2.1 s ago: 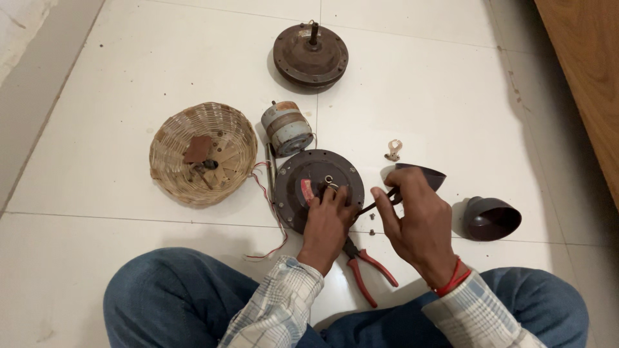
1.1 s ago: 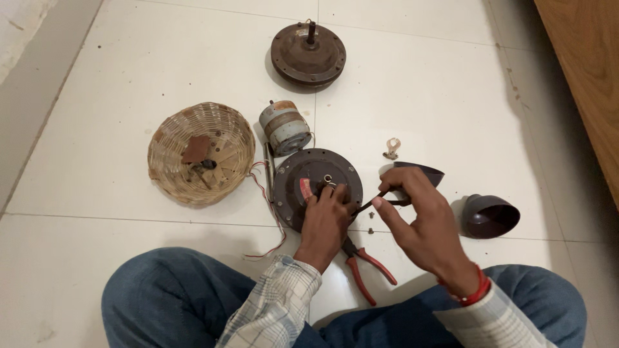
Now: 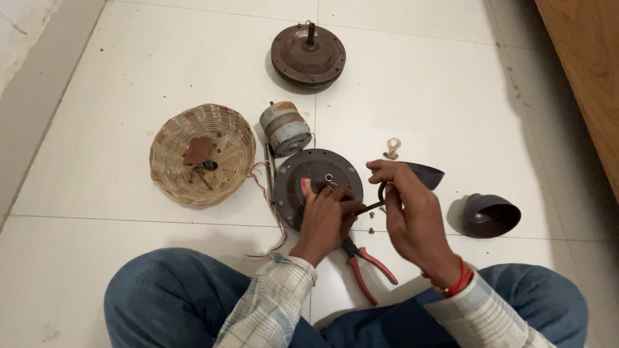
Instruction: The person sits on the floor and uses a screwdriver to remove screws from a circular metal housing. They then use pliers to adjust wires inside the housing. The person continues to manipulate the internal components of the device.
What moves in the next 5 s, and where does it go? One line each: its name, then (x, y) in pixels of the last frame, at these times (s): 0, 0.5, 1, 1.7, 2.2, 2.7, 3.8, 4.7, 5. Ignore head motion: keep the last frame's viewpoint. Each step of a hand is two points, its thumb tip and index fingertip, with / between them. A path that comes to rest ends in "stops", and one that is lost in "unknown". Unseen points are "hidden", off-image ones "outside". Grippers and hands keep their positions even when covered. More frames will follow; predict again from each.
dark metal screwdriver: (377, 203) (379, 197) (376, 190) (379, 198) (375, 188) (385, 199) (380, 195) (381, 201) (379, 202)
left hand: (352, 217)/(363, 208) (361, 216)/(359, 207) (364, 211)/(363, 201) (371, 217)/(368, 207) (361, 215)/(366, 207) (365, 218)/(365, 207) (362, 215)/(360, 204) (358, 220)/(358, 209) (357, 215)/(359, 209)
right hand: (391, 189)/(376, 177) (371, 193)/(373, 167) (385, 196)/(372, 160) (382, 191)/(372, 155) (388, 196)/(368, 159) (384, 194)/(386, 159) (382, 192)/(404, 161) (374, 193)/(391, 156) (375, 198)/(382, 163)

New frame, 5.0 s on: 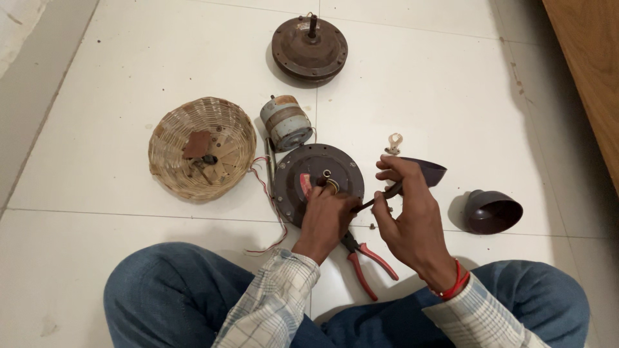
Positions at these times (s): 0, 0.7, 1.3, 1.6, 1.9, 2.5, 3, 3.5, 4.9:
dark metal screwdriver: (380, 197) (381, 192) (403, 205) (402, 211) (396, 212) (396, 215) stops
left hand: (357, 211)/(360, 205) (359, 214)/(357, 204) (355, 216)/(361, 202) (357, 215)/(357, 206) (353, 218)/(359, 207) (353, 218)/(354, 208) (347, 225)/(351, 209) (367, 205)/(365, 202) (325, 181)/(323, 169)
right hand: (377, 193)/(384, 158) (397, 183)/(392, 164) (420, 191)/(414, 173) (419, 197)/(416, 179) (415, 200)/(413, 178) (415, 204)/(416, 199) (418, 204)/(421, 200) (417, 207)/(420, 202) (418, 211)/(427, 204)

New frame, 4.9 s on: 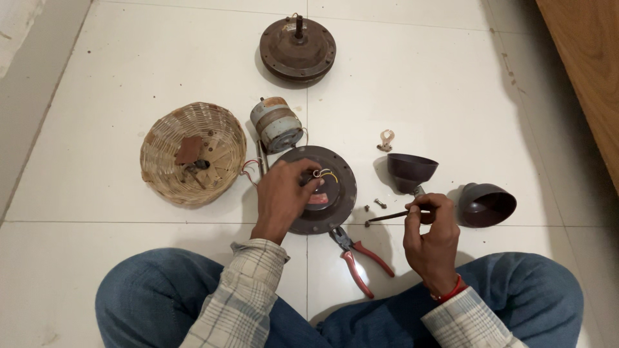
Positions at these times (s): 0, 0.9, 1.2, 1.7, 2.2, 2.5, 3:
left hand: (319, 181)/(317, 168) (352, 214)/(361, 207) (347, 218)/(352, 213) (348, 217)/(356, 210) (343, 219)/(350, 210) (345, 216)/(349, 210) (349, 217)/(354, 215)
right hand: (413, 207)/(421, 199) (397, 212)/(403, 195) stops

